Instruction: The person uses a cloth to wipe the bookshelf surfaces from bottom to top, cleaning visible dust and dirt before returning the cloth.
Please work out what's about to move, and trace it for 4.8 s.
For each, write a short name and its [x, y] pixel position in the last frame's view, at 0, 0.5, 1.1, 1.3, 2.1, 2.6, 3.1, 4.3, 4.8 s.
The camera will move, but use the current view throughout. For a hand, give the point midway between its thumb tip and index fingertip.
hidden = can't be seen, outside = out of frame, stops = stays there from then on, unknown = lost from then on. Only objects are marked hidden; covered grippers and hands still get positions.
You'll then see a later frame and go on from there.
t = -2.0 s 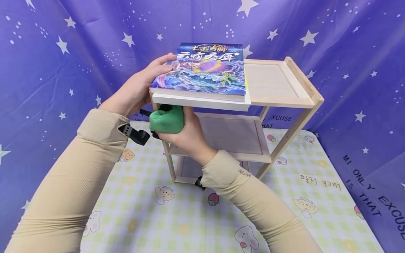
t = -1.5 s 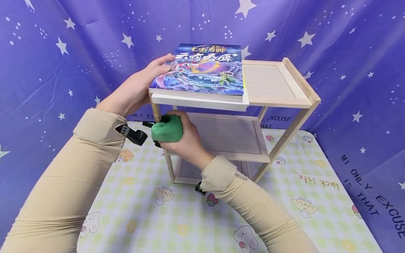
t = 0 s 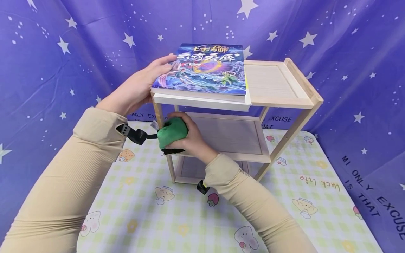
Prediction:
green cloth with black trim: [172, 134] [171, 123] [168, 116] [165, 116] [161, 124] [163, 136] [164, 142] [169, 138] [179, 140]
right hand: [171, 131] [171, 119] [170, 104] [168, 106] [165, 119] [167, 133] [169, 139] [172, 134] [180, 137]

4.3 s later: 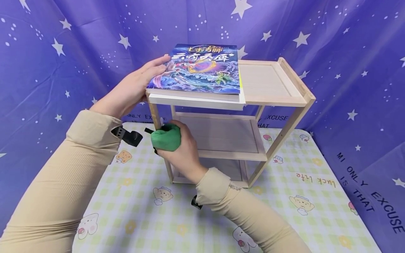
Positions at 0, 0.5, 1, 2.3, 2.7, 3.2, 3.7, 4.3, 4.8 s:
green cloth with black trim: [166, 138] [175, 140] [189, 153] [281, 132] [292, 105] [287, 69] [277, 67] [261, 78] [262, 82]
right hand: [168, 134] [176, 137] [190, 150] [282, 129] [292, 101] [284, 67] [273, 64] [258, 77] [252, 76]

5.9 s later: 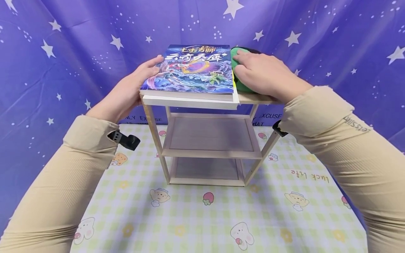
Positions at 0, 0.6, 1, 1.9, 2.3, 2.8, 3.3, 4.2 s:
green cloth with black trim: [248, 70] [248, 66] [256, 67] [261, 75] [260, 79] [250, 79] [247, 72] [247, 66]
right hand: [239, 56] [238, 53] [248, 57] [259, 64] [259, 71] [243, 70] [239, 59] [240, 55]

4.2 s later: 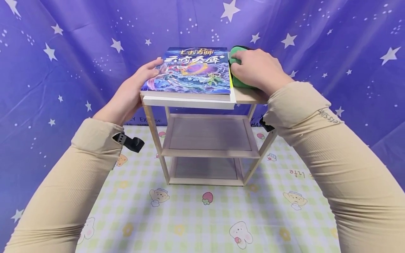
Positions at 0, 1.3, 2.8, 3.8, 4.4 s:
green cloth with black trim: [244, 67] [266, 78] [232, 175] [206, 209] [207, 209]
left hand: [165, 62] [164, 62] [156, 70] stops
right hand: [237, 57] [266, 63] [239, 188] [212, 219] [210, 218]

